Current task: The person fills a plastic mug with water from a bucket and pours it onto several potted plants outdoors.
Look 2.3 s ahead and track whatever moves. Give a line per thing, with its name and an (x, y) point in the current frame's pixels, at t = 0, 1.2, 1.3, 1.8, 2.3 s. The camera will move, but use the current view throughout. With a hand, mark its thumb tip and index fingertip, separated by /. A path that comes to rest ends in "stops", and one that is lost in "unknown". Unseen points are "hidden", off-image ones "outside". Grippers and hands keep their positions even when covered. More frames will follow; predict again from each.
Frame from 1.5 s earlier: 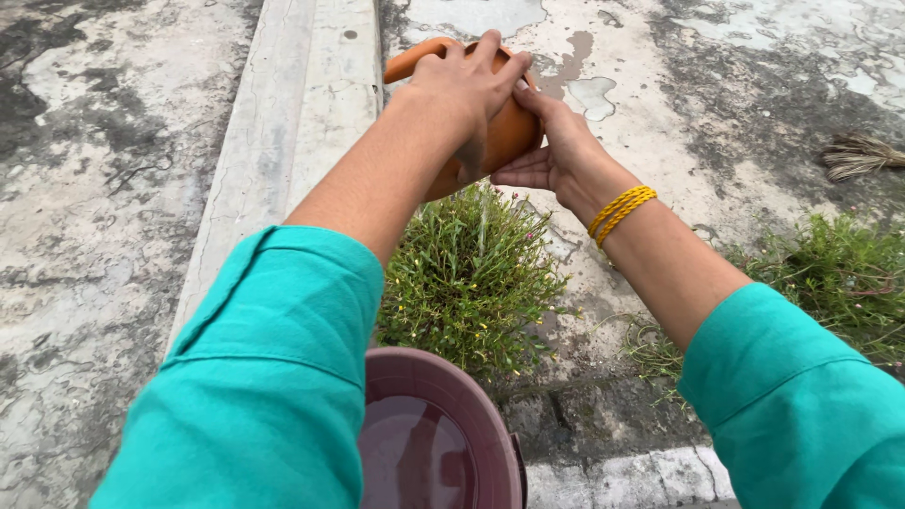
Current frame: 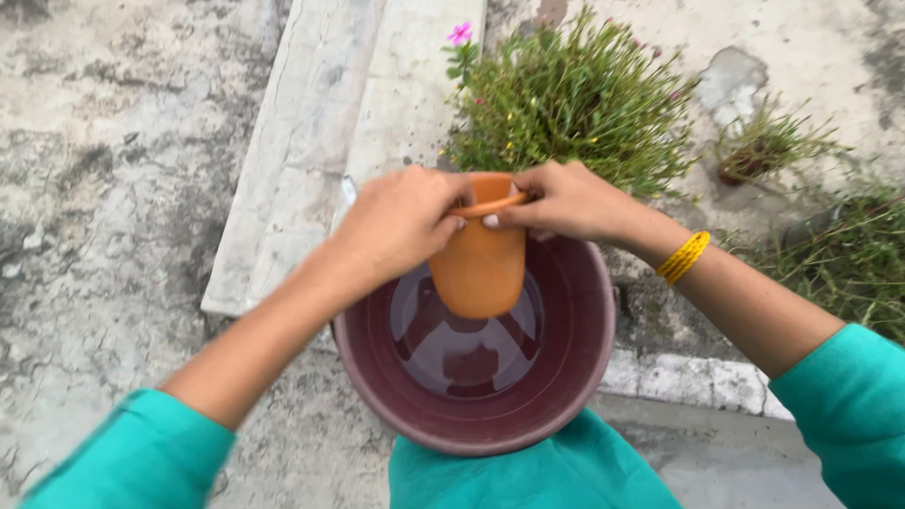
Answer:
orange plastic mug: (478, 252) (481, 320) (487, 323) (489, 299) (475, 275)
left hand: (455, 221)/(455, 210) (475, 299)/(464, 264) (477, 304)/(465, 268) (462, 335)/(455, 292) (448, 317)/(430, 285)
right hand: (495, 220)/(514, 220) (502, 289)/(527, 283) (502, 295)/(521, 286) (504, 326)/(510, 308) (510, 312)/(512, 296)

